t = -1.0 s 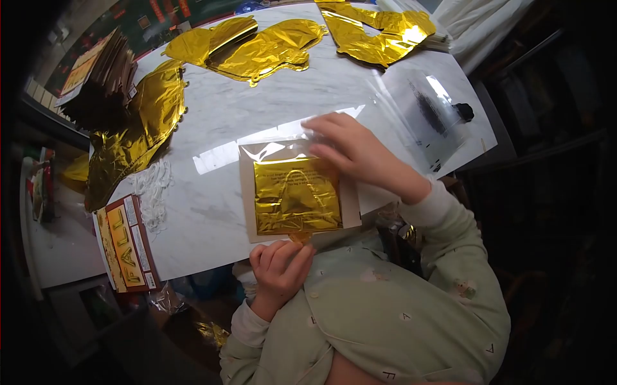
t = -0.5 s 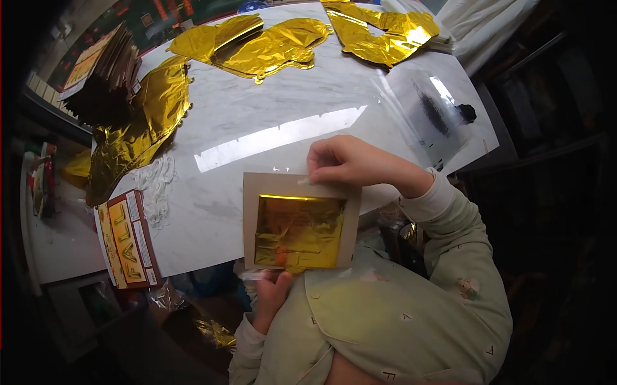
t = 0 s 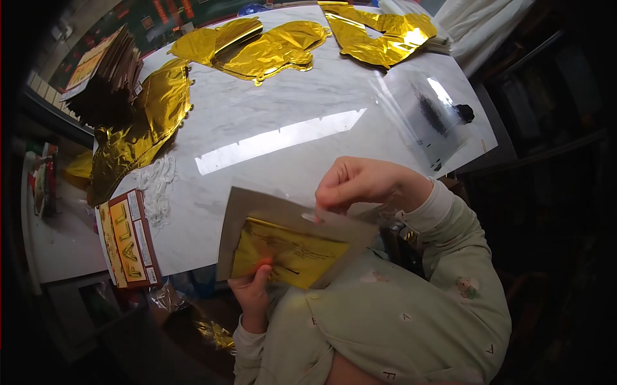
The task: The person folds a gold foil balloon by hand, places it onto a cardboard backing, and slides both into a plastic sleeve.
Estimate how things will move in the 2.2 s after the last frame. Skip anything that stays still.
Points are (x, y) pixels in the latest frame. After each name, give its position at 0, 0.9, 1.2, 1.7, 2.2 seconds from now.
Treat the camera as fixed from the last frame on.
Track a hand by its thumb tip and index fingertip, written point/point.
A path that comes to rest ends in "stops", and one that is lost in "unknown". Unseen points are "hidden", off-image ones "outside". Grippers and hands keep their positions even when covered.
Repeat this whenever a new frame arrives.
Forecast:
plastic sleeve with folded gold balloon and cardboard backing: (291, 244) (300, 248) (277, 210) (275, 204) (270, 198)
left hand: (268, 264)/(263, 255) (275, 277)/(268, 256) (269, 247)/(270, 241) (289, 259)/(284, 242) (294, 262)/(295, 242)
right hand: (320, 204)/(321, 213) (335, 194)/(302, 217) (310, 234)/(297, 186) (303, 250)/(292, 233) (303, 229)/(294, 212)

